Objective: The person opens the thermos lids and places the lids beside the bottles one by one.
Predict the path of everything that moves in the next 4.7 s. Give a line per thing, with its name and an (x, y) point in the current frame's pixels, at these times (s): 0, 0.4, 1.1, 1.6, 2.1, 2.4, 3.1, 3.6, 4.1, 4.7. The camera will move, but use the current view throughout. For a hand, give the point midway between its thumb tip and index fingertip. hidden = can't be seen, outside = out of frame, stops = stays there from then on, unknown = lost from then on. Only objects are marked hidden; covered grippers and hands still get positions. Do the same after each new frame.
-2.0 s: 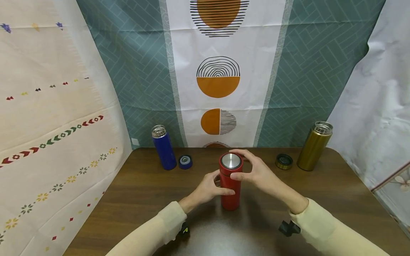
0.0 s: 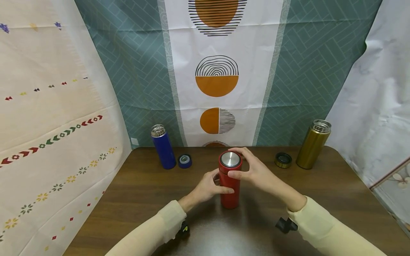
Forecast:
red thermos lid with silver top: (230, 162) (230, 162) (230, 162) (230, 163) (230, 163) (230, 162) (230, 162) (230, 162) (231, 158) (237, 153)
right hand: (226, 162) (226, 162) (227, 162) (228, 159) (227, 161) (227, 160) (226, 161) (227, 162) (228, 158) (233, 151)

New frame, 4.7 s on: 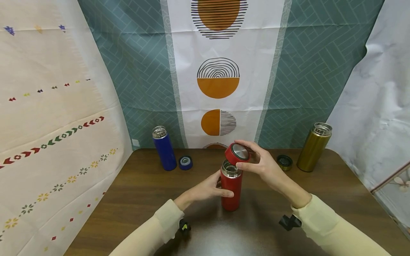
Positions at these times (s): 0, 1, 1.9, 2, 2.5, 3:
red thermos bottle: (231, 188) (194, 167) (150, 162) stops
red thermos lid with silver top: (238, 154) (231, 155) (198, 165) (193, 166) (178, 177) (177, 182)
left hand: (233, 179) (192, 160) (146, 155) (143, 156) stops
right hand: (234, 152) (227, 153) (196, 164) (191, 166) (177, 178) (176, 184)

